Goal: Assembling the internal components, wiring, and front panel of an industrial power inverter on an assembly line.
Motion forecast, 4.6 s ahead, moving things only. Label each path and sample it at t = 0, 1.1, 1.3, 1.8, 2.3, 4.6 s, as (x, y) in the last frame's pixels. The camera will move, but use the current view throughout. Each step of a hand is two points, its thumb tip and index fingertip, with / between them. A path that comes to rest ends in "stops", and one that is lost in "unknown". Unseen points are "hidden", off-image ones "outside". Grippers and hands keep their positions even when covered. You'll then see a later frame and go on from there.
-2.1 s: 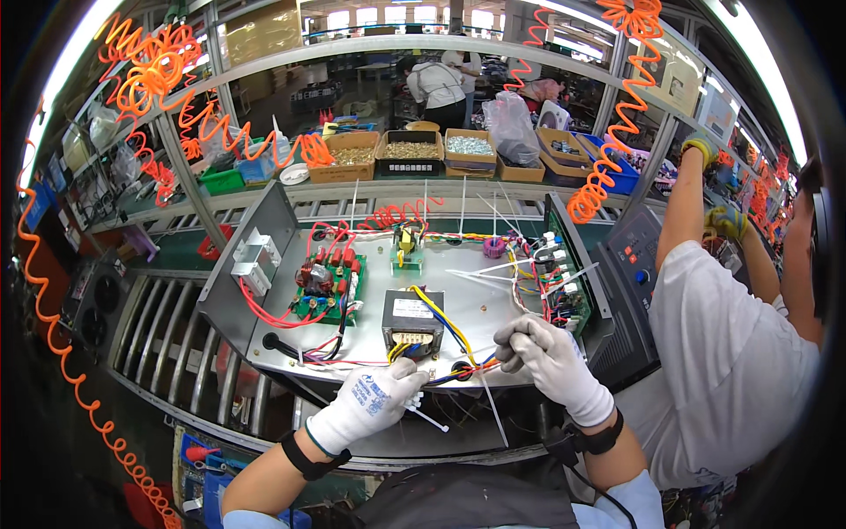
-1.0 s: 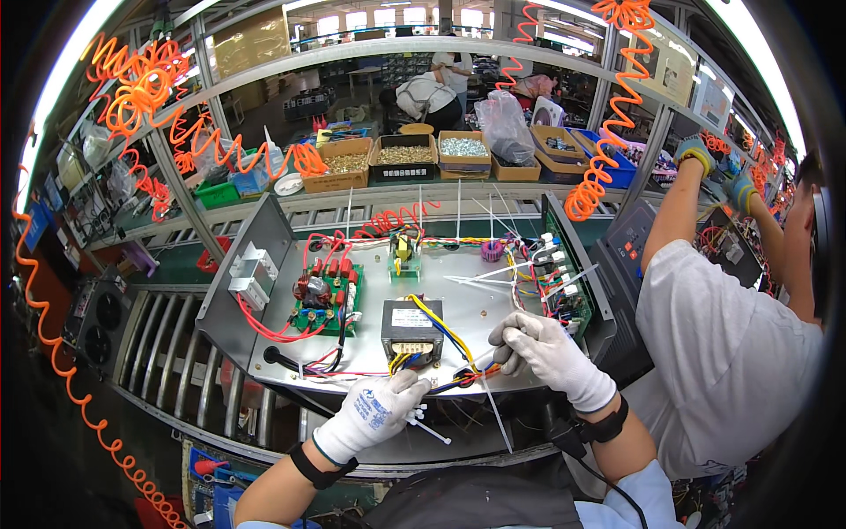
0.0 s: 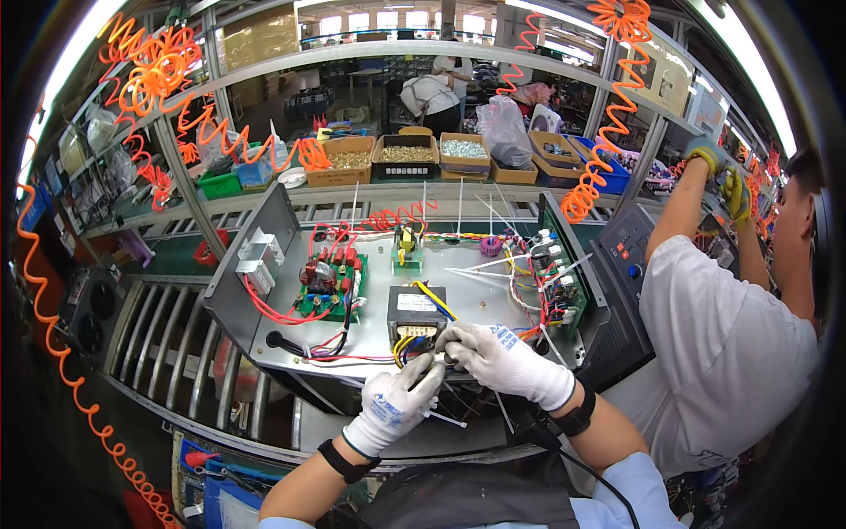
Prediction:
bunch of white zip ties: (436, 414) (414, 389) (416, 389) (429, 388) hidden (423, 412)
white zip tie: (439, 357) (437, 362) (437, 366) (436, 373) hidden (392, 342)
left hand: (432, 387)/(441, 368) (444, 381)/(426, 337) (444, 382)/(425, 341) (427, 378)/(435, 361) (340, 376)/(349, 359) (438, 408)/(428, 404)
right hand: (450, 345)/(443, 346) (456, 354)/(450, 348) (453, 366)/(447, 364) (453, 374)/(446, 369) (664, 255)/(653, 224) (480, 380)/(479, 370)

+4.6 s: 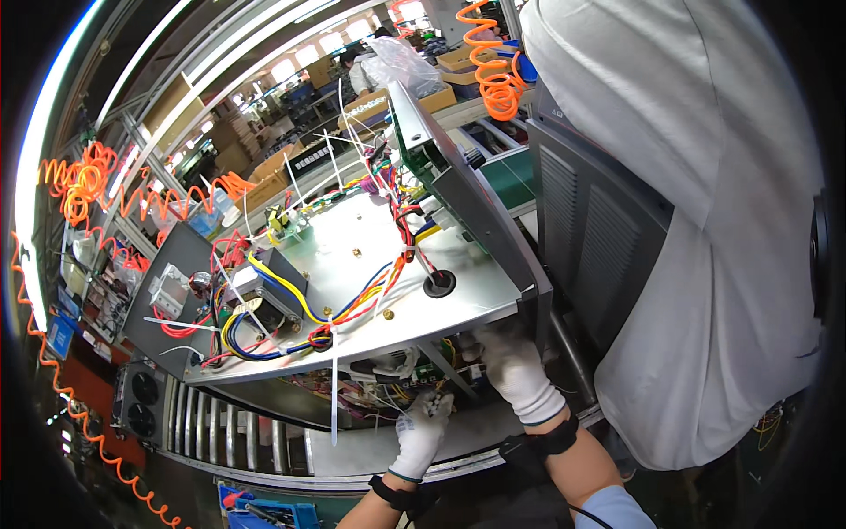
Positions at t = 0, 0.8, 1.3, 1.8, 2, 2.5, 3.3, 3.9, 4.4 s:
bunch of white zip ties: (432, 407) (340, 469) hidden hidden hidden hidden hidden hidden hidden
black-handled cutting pliers: hidden hidden outside outside outside outside (482, 425) (472, 407) (487, 434)
left hand: (449, 399)/(438, 397) (349, 456)/(352, 444) outside outside outside outside (440, 378)/(433, 376) (434, 375)/(435, 384) (405, 412)/(407, 417)
right hand: (474, 350)/(469, 338) (483, 442)/(479, 441) outside/(371, 519) outside/(396, 528) outside/(412, 525) outside (474, 453)/(491, 410) (473, 426)/(486, 389) (486, 448)/(496, 417)

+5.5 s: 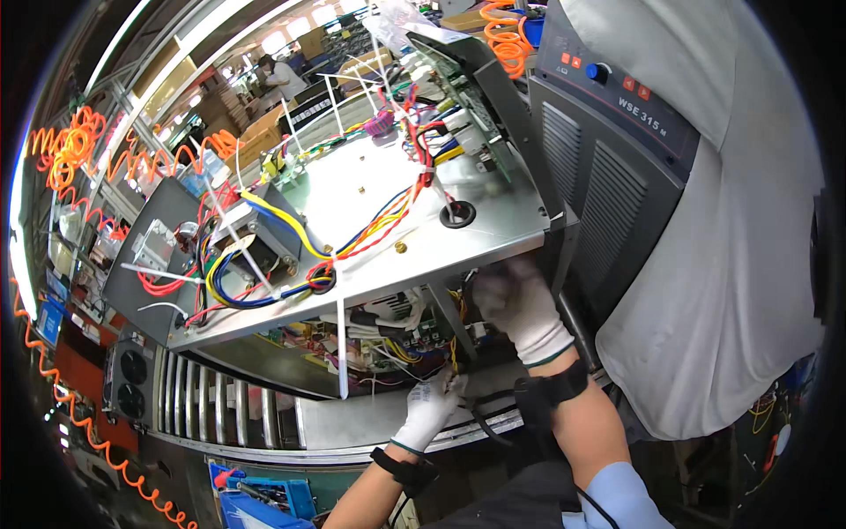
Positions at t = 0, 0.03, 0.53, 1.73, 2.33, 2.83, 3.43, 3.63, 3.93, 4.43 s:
bunch of white zip ties: hidden hidden hidden hidden (413, 458) (429, 462) (448, 467) (457, 473) (447, 453) (422, 397)
white zip tie: hidden hidden hidden hidden hidden hidden (479, 457) (475, 465) (469, 447) (452, 310)
left hand: (463, 378)/(454, 364) (461, 377)/(452, 365) (457, 361)/(451, 352) (458, 372)/(460, 360) (422, 473)/(442, 446) (462, 506)/(467, 504) (460, 479)/(462, 470) (460, 481)/(452, 476) (454, 461)/(448, 459) (433, 401)/(429, 395)
right hand: (485, 270)/(470, 264) (489, 258)/(474, 257) (462, 304)/(459, 308) (473, 289)/(465, 280) (448, 490)/(448, 507) (454, 496)/(449, 488) (505, 444)/(501, 435) (492, 466)/(490, 460) (485, 453)/(475, 445) (471, 328)/(461, 346)

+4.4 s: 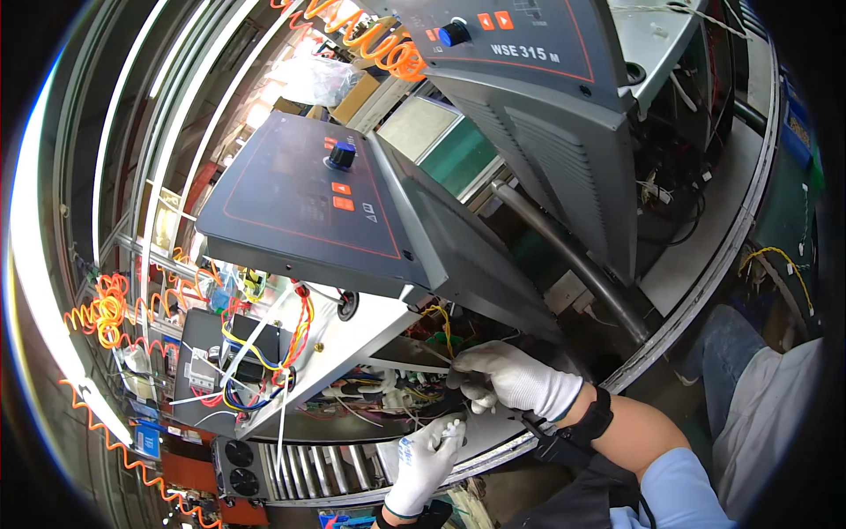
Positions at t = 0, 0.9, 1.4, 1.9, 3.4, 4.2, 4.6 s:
bunch of white zip ties: (449, 430) (471, 428) (487, 416) (481, 414) (443, 388) (430, 394) (430, 389)
white zip tie: (435, 353) (418, 368) (417, 368) hidden hidden (451, 372) (452, 369)
left hand: (459, 432)/(458, 425) (457, 426)/(473, 396) (471, 409)/(479, 388) (475, 411)/(476, 384) (440, 387)/(441, 365) (427, 391)/(430, 371) (426, 388)/(429, 366)
right hand: (460, 364)/(454, 385) (447, 355)/(435, 367) (437, 339)/(425, 352) (443, 362)/(432, 361) (442, 322)/(431, 325) (450, 340)/(434, 331) (446, 342)/(433, 334)

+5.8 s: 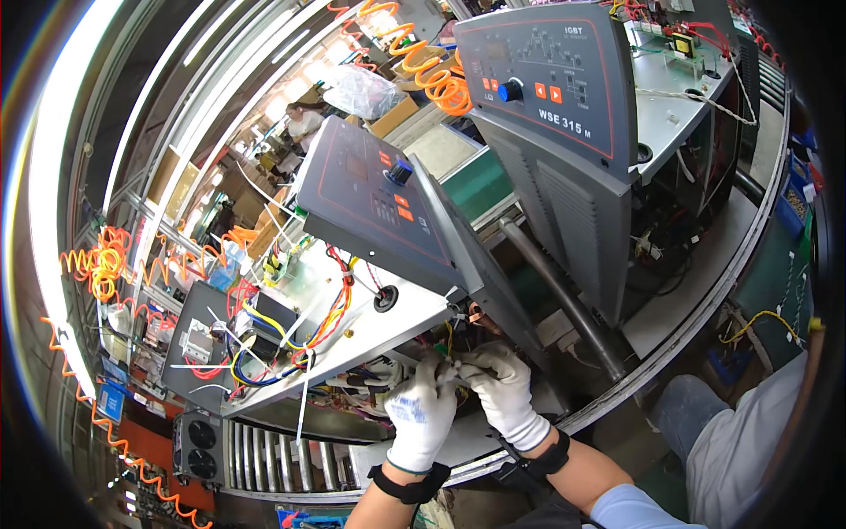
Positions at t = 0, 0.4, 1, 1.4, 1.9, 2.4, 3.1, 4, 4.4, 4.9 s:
bunch of white zip ties: (444, 376) (451, 390) (463, 418) (460, 475) (413, 469) (366, 458) (395, 457) (360, 412) (344, 402) (326, 416)
white zip tie: (463, 370) (462, 376) hidden hidden hidden (352, 419) stops
white zip tie: hidden hidden hidden (463, 475) (453, 434) hidden hidden hidden hidden hidden
left hand: (442, 380)/(434, 361) (446, 379)/(439, 348) (441, 424)/(439, 393) (469, 484)/(477, 480) (395, 452)/(408, 432) (381, 449)/(375, 435) (393, 446)/(397, 430) (359, 419)/(351, 417) (344, 403)/(340, 403) (338, 403)/(334, 403)
right hand: (462, 372)/(460, 364) (476, 377)/(472, 374) (520, 415)/(512, 398) (464, 484)/(455, 464) (507, 450)/(505, 440) (416, 403)/(427, 368) (396, 396)/(387, 367) (359, 373)/(354, 364) (348, 374)/(339, 362) (360, 399)/(354, 391)

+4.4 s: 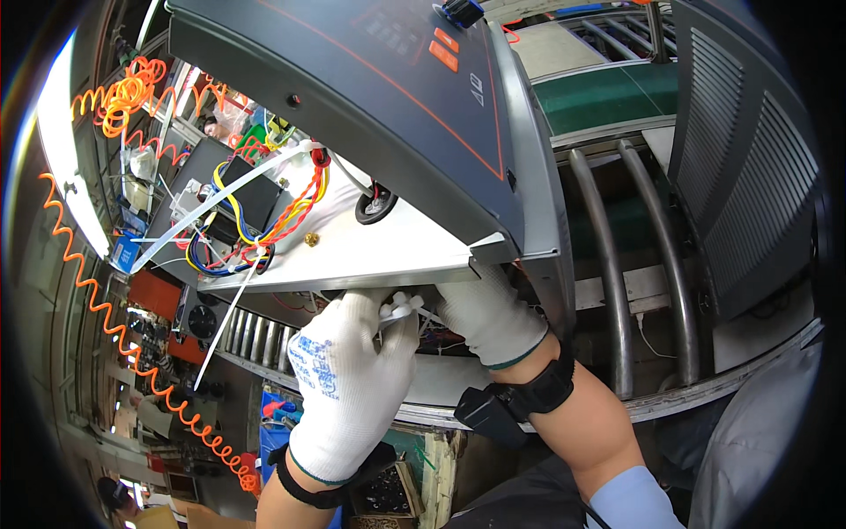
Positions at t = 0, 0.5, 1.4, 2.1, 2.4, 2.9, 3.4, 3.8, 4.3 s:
bunch of white zip ties: (398, 309) (361, 326) (326, 307) (348, 319) (366, 316) (409, 329) (300, 330) (295, 336) (420, 350)
white zip tie: hidden hidden hidden (383, 280) (411, 283) (445, 286) hidden hidden hidden
left hand: (399, 311)/(390, 309) (387, 307)/(380, 307) (375, 292)/(353, 300) (380, 295)/(365, 301) (385, 300)/(376, 302) (396, 321)/(386, 300) (394, 285)/(394, 288) (396, 294)/(394, 303) (420, 316)/(405, 315)
right hand: (410, 259)/(400, 239) (425, 310)/(420, 295) (438, 249)/(418, 239) (430, 253)/(415, 229) (430, 281)/(412, 252) (447, 277)/(424, 248) (452, 261)/(441, 240) (447, 281)/(440, 260) (428, 285)/(421, 251)

